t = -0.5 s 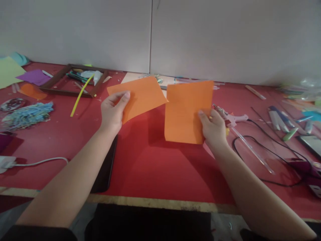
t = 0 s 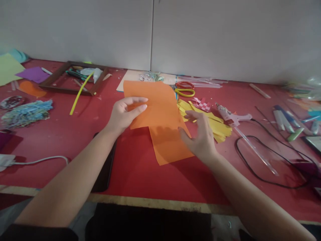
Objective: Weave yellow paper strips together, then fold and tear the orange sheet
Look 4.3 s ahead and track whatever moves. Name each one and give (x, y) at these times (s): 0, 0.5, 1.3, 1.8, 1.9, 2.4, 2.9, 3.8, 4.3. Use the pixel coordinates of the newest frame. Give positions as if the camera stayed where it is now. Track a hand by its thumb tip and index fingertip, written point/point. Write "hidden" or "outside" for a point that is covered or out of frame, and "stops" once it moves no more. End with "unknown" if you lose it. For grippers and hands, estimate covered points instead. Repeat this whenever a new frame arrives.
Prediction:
orange paper sheet: (152, 104) (188, 105) (153, 175) (154, 178) (152, 178) (155, 176) (154, 179) stops
left hand: (147, 106)/(146, 100) (121, 89)/(154, 107) (162, 137)/(158, 136) (164, 137)/(160, 136) (164, 135)/(161, 136) (166, 134)/(162, 134) (165, 137)/(161, 136) (167, 139)/(163, 139) (167, 137)/(164, 139)

